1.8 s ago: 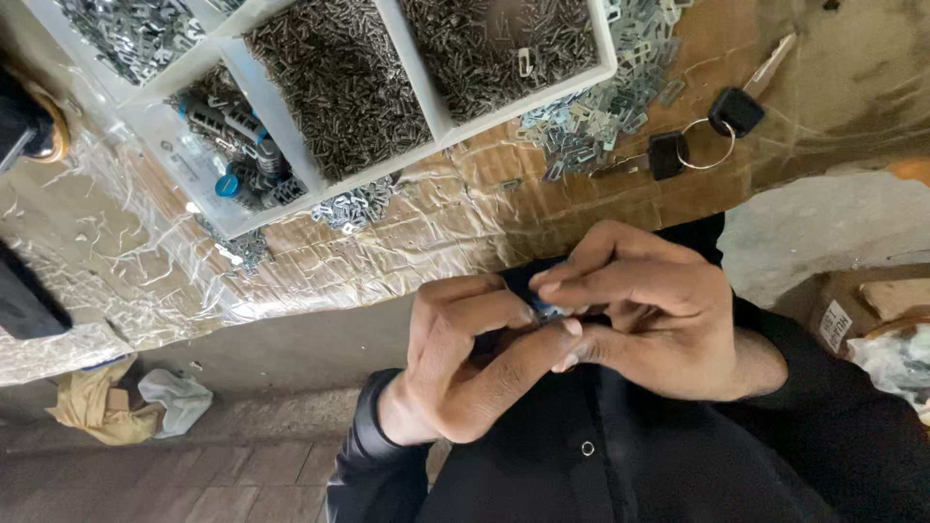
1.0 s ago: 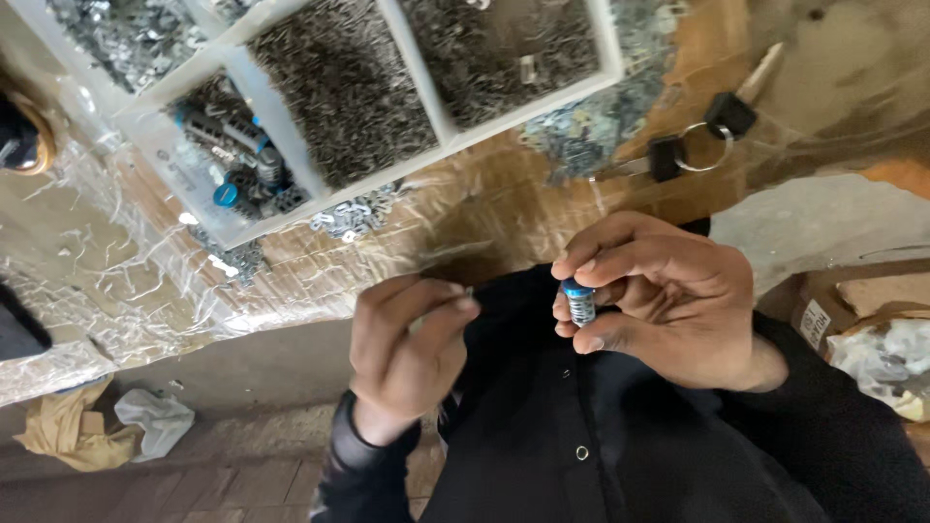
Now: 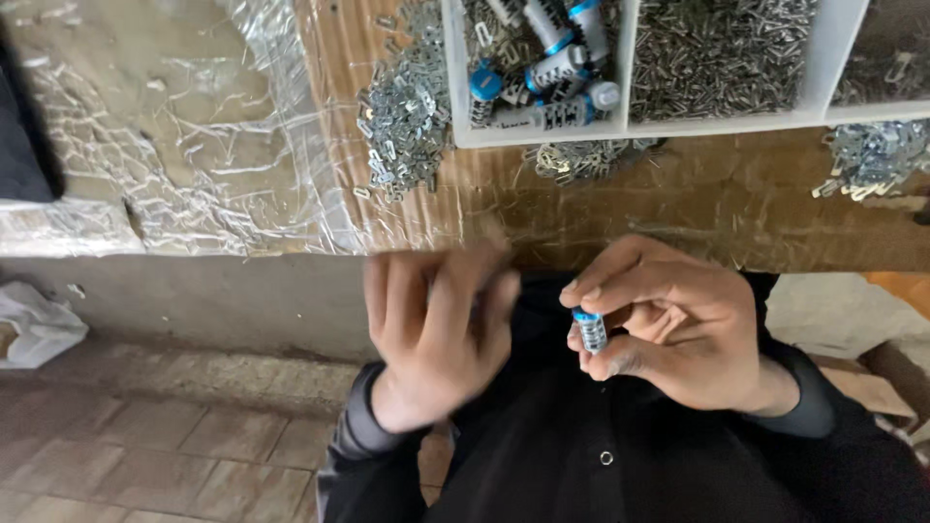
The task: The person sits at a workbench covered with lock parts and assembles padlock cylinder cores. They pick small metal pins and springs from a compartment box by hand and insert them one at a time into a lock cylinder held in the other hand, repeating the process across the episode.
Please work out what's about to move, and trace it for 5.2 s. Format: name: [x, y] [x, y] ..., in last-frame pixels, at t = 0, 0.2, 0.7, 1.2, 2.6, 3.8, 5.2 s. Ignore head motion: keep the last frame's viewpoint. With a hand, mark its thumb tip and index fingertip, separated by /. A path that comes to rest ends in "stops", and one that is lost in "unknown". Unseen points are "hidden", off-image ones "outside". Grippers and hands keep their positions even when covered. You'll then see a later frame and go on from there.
blue-capped lock cylinder core: [590, 328] [614, 353] [698, 344] [672, 311] [581, 322] hidden hidden
pair of black-headed keys on a ring: outside outside outside outside [509, 343] hidden hidden
left hand: [544, 264]/[500, 210] [573, 256]/[482, 163] [517, 290]/[525, 280] [707, 329]/[722, 326] [545, 359]/[516, 338] outside [755, 19]/outside
right hand: [610, 359]/[596, 299] [631, 384]/[617, 325] [703, 373]/[711, 311] [671, 335]/[685, 286] [611, 320]/[614, 292] outside [849, 21]/outside

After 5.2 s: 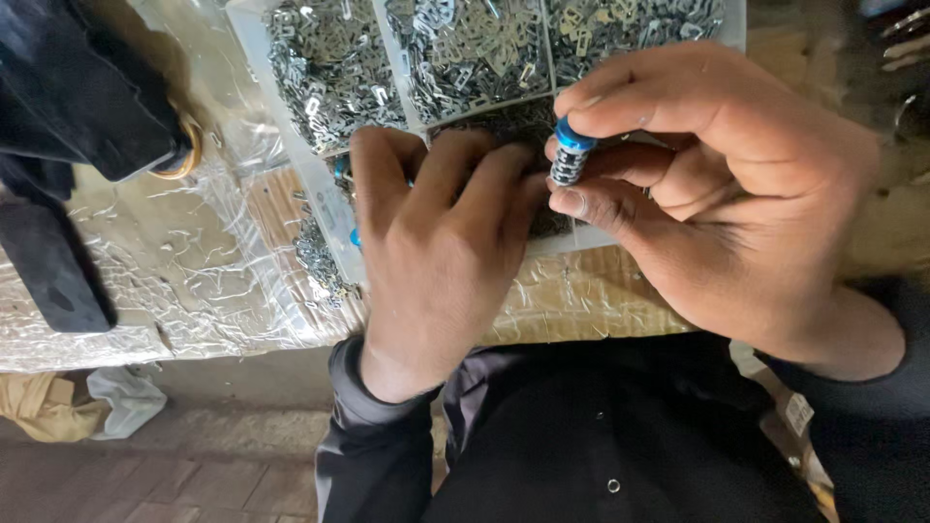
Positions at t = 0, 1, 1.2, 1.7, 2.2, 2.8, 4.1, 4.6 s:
blue-capped lock cylinder core: [570, 154] [555, 185] [550, 189] [568, 149] [562, 176] [569, 160] [579, 165] [573, 197]
left hand: [530, 174]/[510, 156] [535, 196]/[519, 185] [525, 196]/[510, 189] [529, 182]/[519, 173] [535, 200]/[521, 193] [523, 165]/[508, 157] [538, 179]/[512, 176] [552, 210]/[522, 203]
right hand: [579, 178]/[590, 109] [569, 208]/[569, 161] [560, 211]/[572, 182] [571, 173]/[582, 101] [581, 186]/[588, 144] [568, 179]/[582, 114] [577, 186]/[599, 119] [582, 212]/[597, 165]

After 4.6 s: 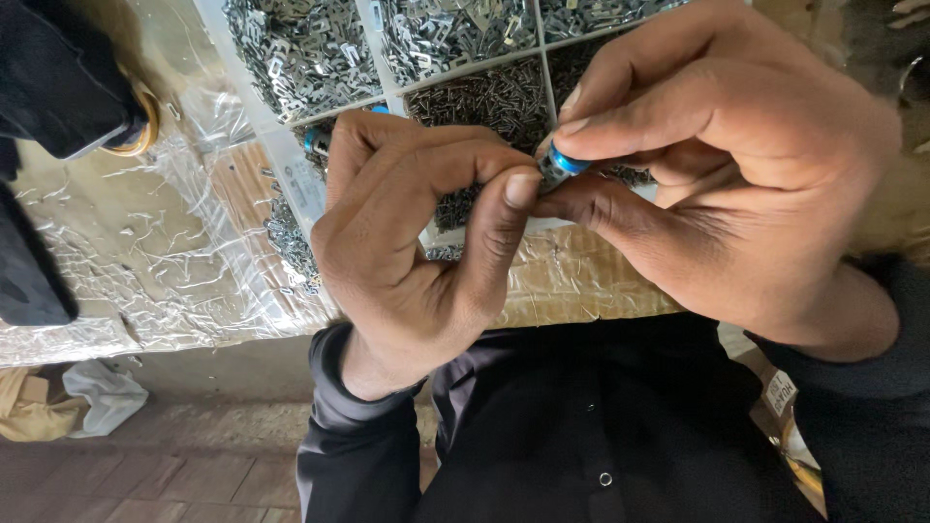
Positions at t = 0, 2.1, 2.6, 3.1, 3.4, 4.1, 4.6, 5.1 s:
blue-capped lock cylinder core: [561, 164] [685, 327] [868, 306] [761, 360] [718, 396] [607, 366] [671, 375] [586, 358]
pair of black-headed keys on a ring: hidden hidden [779, 250] [751, 251] stops
left hand: [538, 177]/[506, 171] outside [684, 281]/[736, 253] [556, 314]/[567, 316] [606, 300]/[608, 277] [578, 378]/[598, 377] [590, 318]/[587, 322] [560, 365]/[551, 370]
right hand: [570, 181]/[586, 127] [678, 355]/[707, 325] [785, 310]/[898, 284] [736, 374]/[786, 333] [710, 416]/[736, 379] [613, 395]/[606, 355] [674, 396]/[676, 346] [588, 384]/[592, 339]

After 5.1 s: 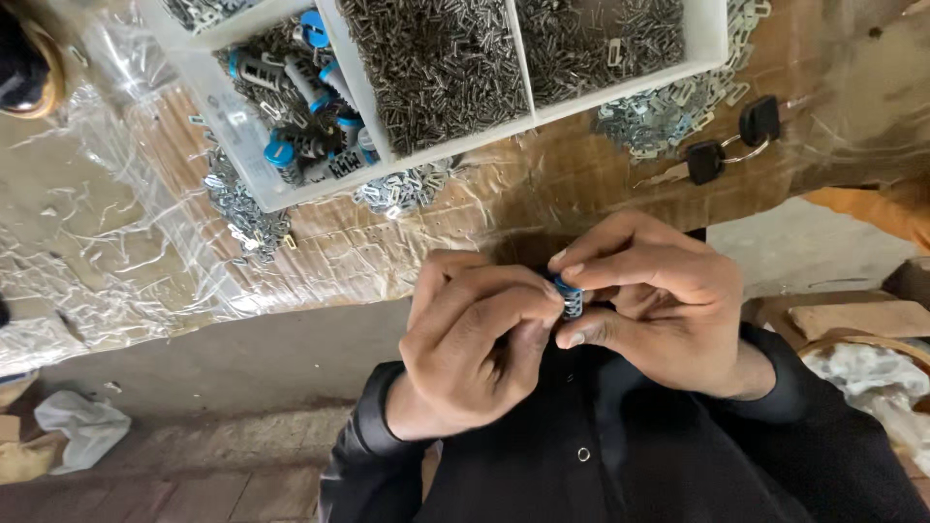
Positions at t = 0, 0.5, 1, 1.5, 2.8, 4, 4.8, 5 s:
blue-capped lock cylinder core: [570, 298] [550, 327] [557, 313] [591, 301] [657, 321] [598, 298] [547, 297] [522, 352]
left hand: [542, 306]/[532, 308] [534, 335]/[522, 289] [518, 278]/[462, 211] [458, 292]/[453, 285] [542, 283]/[545, 268] [511, 269]/[486, 228] [530, 327]/[539, 318] [515, 368]/[488, 339]
right hand: [574, 326]/[574, 276] [563, 358]/[550, 318] [565, 342]/[558, 291] [599, 328]/[596, 265] [669, 346]/[664, 295] [603, 326]/[601, 274] [551, 327]/[548, 272] [546, 372]/[526, 325]

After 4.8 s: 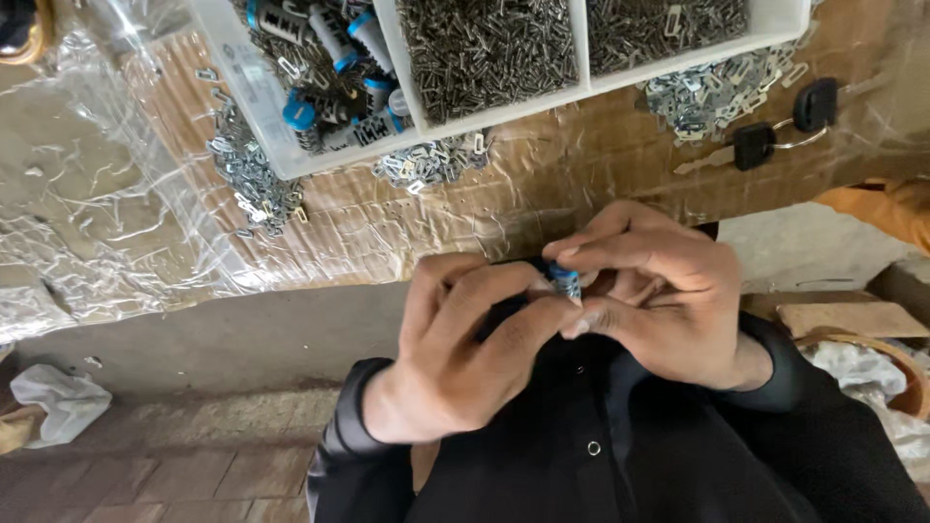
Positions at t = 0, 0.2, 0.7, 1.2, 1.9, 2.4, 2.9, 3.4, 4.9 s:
blue-capped lock cylinder core: [567, 283] [543, 339] [535, 308] [558, 315] [549, 295] [569, 324] [820, 202] [519, 295] hidden
pair of black-headed keys on a ring: [788, 131] [788, 131] [788, 131] [788, 131] [788, 131] [788, 131] [659, 286] [409, 333] hidden
left hand: [551, 313]/[566, 304] [538, 355]/[511, 325] [411, 274]/[401, 262] [446, 277]/[406, 229] [504, 318]/[501, 327] [560, 343]/[553, 318] [705, 292]/[671, 239] [477, 313]/[445, 310] [508, 27]/[482, 0]
right hand: [569, 314]/[570, 257] [563, 360]/[546, 311] [544, 328]/[529, 277] [567, 337]/[558, 285] [554, 325]/[553, 265] [590, 354]/[571, 300] [819, 214]/[846, 180] [551, 290]/[539, 266] [573, 20]/outside

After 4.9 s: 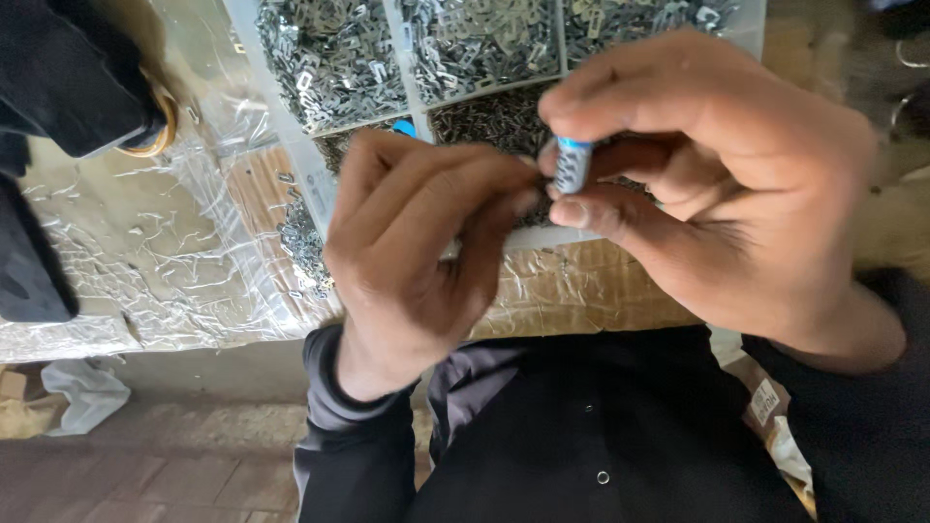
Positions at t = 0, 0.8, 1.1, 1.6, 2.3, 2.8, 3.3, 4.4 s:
blue-capped lock cylinder core: [571, 164] [560, 197] [555, 189] [558, 190] [532, 216] [564, 170] [578, 142] [570, 168]
left hand: [524, 182]/[505, 169] [519, 219]/[484, 200] [514, 212]/[467, 191] [515, 213]/[468, 194] [546, 209]/[486, 196] [511, 198]/[473, 173] [531, 143]/[506, 136] [535, 162]/[500, 143]
right hand: [572, 191]/[574, 110] [581, 217]/[594, 168] [585, 205]/[578, 170] [570, 217]/[583, 163] [554, 220]/[543, 188] [590, 193]/[606, 119] [571, 171]/[578, 98] [576, 194]/[597, 123]

